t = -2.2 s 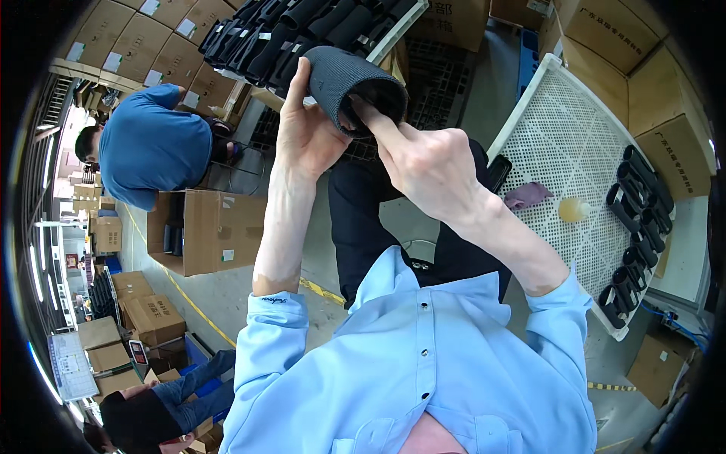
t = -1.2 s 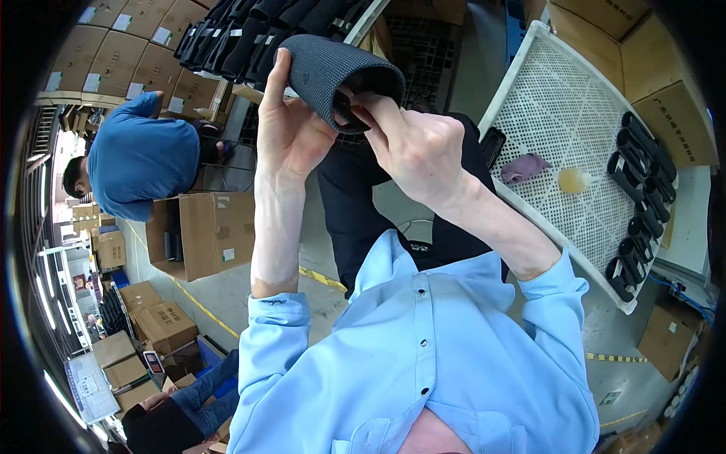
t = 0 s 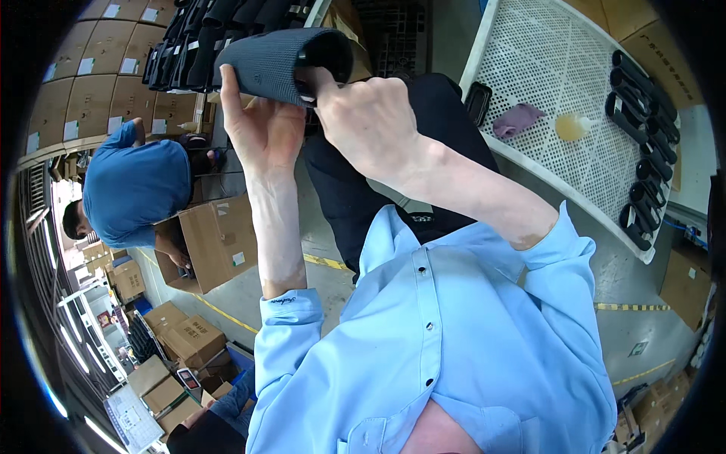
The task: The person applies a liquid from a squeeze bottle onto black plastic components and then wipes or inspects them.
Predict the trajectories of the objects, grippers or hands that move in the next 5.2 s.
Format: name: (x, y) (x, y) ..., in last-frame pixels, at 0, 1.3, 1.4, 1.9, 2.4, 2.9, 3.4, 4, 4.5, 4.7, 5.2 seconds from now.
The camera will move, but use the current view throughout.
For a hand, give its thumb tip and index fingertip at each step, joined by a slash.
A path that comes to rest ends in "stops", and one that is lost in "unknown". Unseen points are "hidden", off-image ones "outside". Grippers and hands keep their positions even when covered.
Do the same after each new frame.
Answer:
dark fabric-covered cylindrical speaker shell: (284, 65) (313, 62) (314, 66) (308, 62) (305, 61) (290, 62) (323, 63) (376, 70) (381, 73) (387, 75) (373, 53)
left hand: (221, 80)/(261, 57) (257, 57)/(287, 51) (255, 60)/(279, 52) (250, 61)/(276, 38) (242, 62)/(265, 52) (233, 63)/(259, 53) (267, 51)/(294, 50) (324, 43)/(345, 48) (329, 44)/(351, 49) (334, 43)/(356, 47) (313, 31)/(335, 35)
right hand: (325, 96)/(318, 77) (363, 89)/(349, 65) (360, 90)/(347, 67) (347, 100)/(343, 71) (344, 101)/(342, 69) (395, 130)/(393, 96) (522, 142)/(520, 127) (403, 108)/(397, 80) (410, 72)/(409, 64) (411, 84)/(410, 78) (417, 76)/(418, 59)

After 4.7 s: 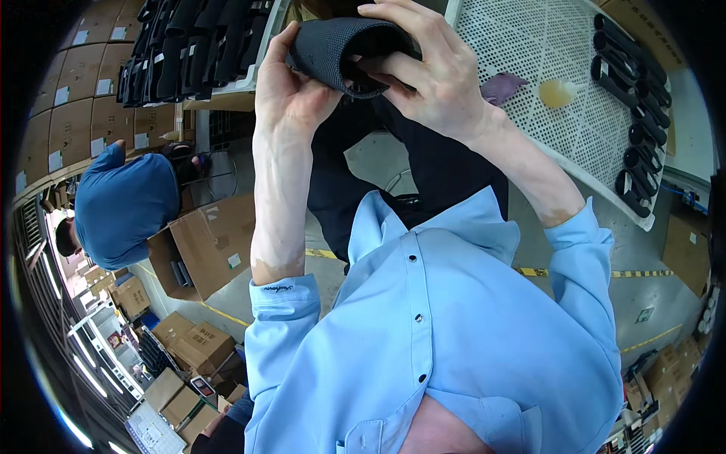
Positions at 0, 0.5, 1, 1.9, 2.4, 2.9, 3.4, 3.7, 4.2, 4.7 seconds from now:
dark fabric-covered cylindrical speaker shell: (347, 56) (329, 35) (320, 38) (302, 39) (294, 45) (286, 47) (275, 52) (264, 55) stops
squeeze bottle of yellowish liquid: (557, 92) (557, 92) (557, 92) (570, 67) (447, 93) (402, 132) (386, 124) (377, 121) (385, 130) (376, 132)
left hand: (289, 31)/(315, 32) (265, 23)/(292, 24) (277, 18)/(296, 29) (245, 24)/(273, 27) (233, 29)/(265, 32) (225, 32)/(261, 27) (219, 41)/(248, 38) (212, 54)/(239, 47) stops
right hand: (371, 62)/(370, 55) (377, 52)/(373, 33) (536, 113)/(518, 105) (603, 81)/(583, 56) (402, 139)/(479, 52) (376, 154)/(404, 113) (358, 150)/(388, 105) (343, 142)/(376, 98) (357, 149)/(381, 106) (348, 147)/(375, 110)

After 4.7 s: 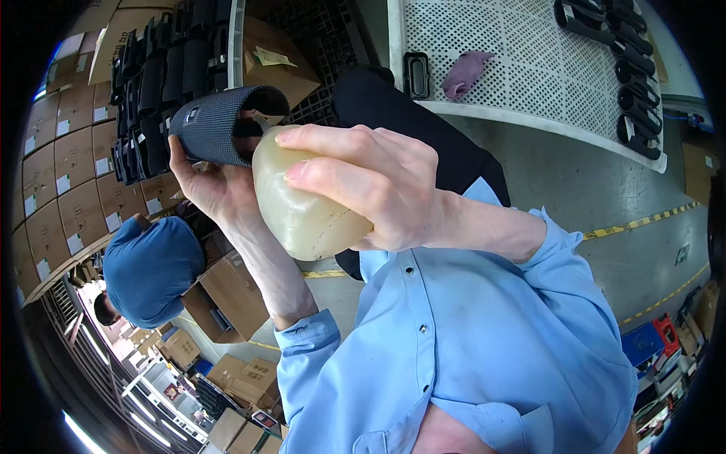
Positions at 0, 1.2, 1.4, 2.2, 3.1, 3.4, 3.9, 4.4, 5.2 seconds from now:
dark fabric-covered cylindrical speaker shell: (225, 124) (230, 122) (233, 121) (232, 122) (234, 113) (247, 102) (241, 102) (233, 108) (237, 114)
squeeze bottle of yellowish liquid: (307, 191) (308, 192) (313, 192) (310, 193) (473, 76) (449, 94) (339, 123) (326, 123) (309, 145)
left hand: (180, 141)/(197, 123) (181, 142)/(201, 121) (181, 140)/(202, 118) (185, 142)/(204, 121) (184, 124)/(216, 97) (187, 112)/(226, 86) (179, 114)/(214, 99) stops
right hand: (300, 202)/(297, 173) (304, 202)/(299, 171) (309, 203)/(308, 175) (304, 207)/(302, 172) (506, 71)/(463, 45) (449, 100)/(464, 25) (317, 159)/(336, 76) (306, 155)/(307, 75) (292, 166)/(287, 106)

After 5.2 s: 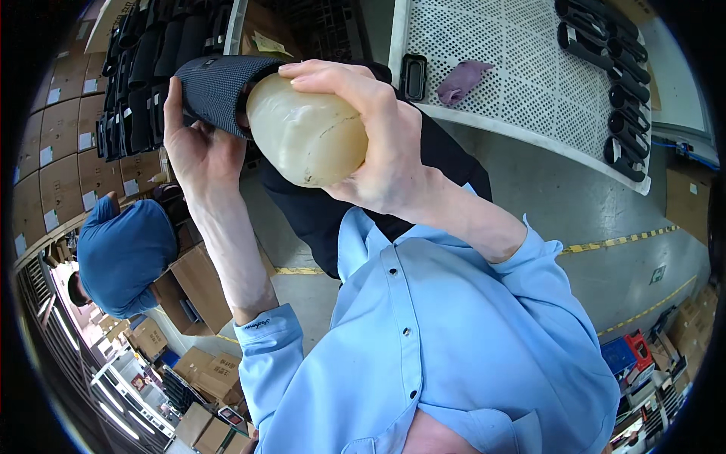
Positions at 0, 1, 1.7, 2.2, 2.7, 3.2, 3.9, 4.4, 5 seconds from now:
dark fabric-covered cylindrical speaker shell: (230, 93) (236, 85) (232, 83) (240, 81) (249, 79) (245, 80) (248, 82) stops
squeeze bottle of yellowish liquid: (306, 129) (311, 141) (326, 147) (351, 144) (338, 130) (343, 127) (350, 139) (343, 129) (368, 133)
left hand: (171, 88)/(204, 76) (177, 84)/(207, 76) (172, 83)/(204, 73) (174, 81)/(207, 74) (180, 76)/(217, 67) (181, 76)/(213, 66) (182, 78)/(214, 70) (184, 76)/(217, 67) (186, 78)/(223, 68)
right hand: (287, 149)/(297, 81) (297, 158)/(307, 102) (307, 164)/(322, 103) (327, 174)/(348, 100) (321, 163)/(342, 82) (315, 158)/(349, 76) (328, 168)/(357, 85) (324, 167)/(347, 84) (336, 166)/(384, 76)

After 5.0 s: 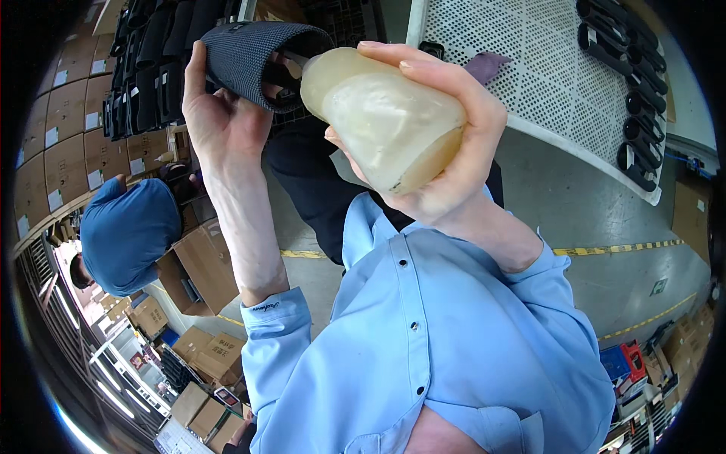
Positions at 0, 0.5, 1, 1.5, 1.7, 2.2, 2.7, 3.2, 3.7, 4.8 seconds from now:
dark fabric-covered cylindrical speaker shell: (263, 62) (269, 63) (269, 60) (262, 60) (264, 61) (139, 114) (85, 158) (107, 147) (130, 137) (186, 111)
squeeze bottle of yellowish liquid: (383, 117) (370, 126) (368, 121) (467, 143) (570, 86) (518, 91) (492, 91) (483, 95) (466, 101) (415, 107)
left hand: (195, 55)/(233, 46) (198, 54)/(232, 46) (201, 48)/(235, 42) (191, 56)/(226, 47) (192, 60)/(230, 53) (86, 143)/(116, 123) (46, 204)/(68, 171) (64, 183)/(89, 157) (91, 166)/(110, 142) (131, 133)/(167, 105)
right hand: (347, 149)/(404, 58) (343, 153)/(368, 77) (345, 146)/(371, 72) (448, 195)/(513, 86) (606, 115)/(559, 44) (539, 87)/(494, 59) (514, 82)/(461, 63) (505, 85)/(448, 69) (488, 84)/(432, 77) (453, 86)/(407, 59)

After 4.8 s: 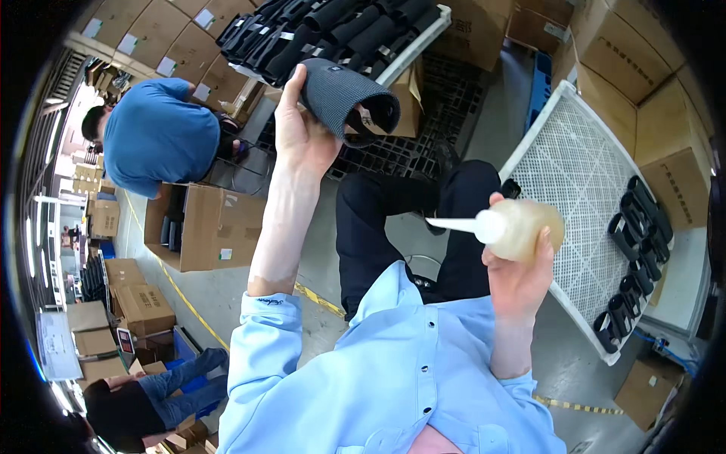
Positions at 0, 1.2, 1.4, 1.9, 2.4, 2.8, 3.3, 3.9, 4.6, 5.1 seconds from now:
dark fabric-covered cylindrical speaker shell: (346, 101) (391, 122) (390, 122) (397, 122) (366, 118) (388, 123) (382, 100) (377, 100) (400, 113) (404, 117)
squeeze bottle of yellowish liquid: (518, 229) (476, 209) (473, 208) (477, 211) (557, 241) (571, 228) (569, 229) (568, 232) (579, 219) (503, 223)
left hand: (300, 71)/(326, 79) (358, 83)/(374, 96) (358, 86)/(372, 98) (365, 82)/(374, 94) (337, 84)/(348, 91) (356, 86)/(368, 100) (345, 63)/(357, 78) (339, 65)/(354, 74) (364, 69)/(372, 84) (371, 68)/(383, 84)
right hand: (550, 231)/(526, 197) (444, 216)/(502, 184) (444, 215)/(502, 182) (444, 220)/(504, 187) (580, 248)/(563, 220) (581, 230)/(568, 216) (575, 229)/(567, 215) (574, 229)/(568, 218) (592, 228)/(581, 202) (469, 231)/(531, 202)

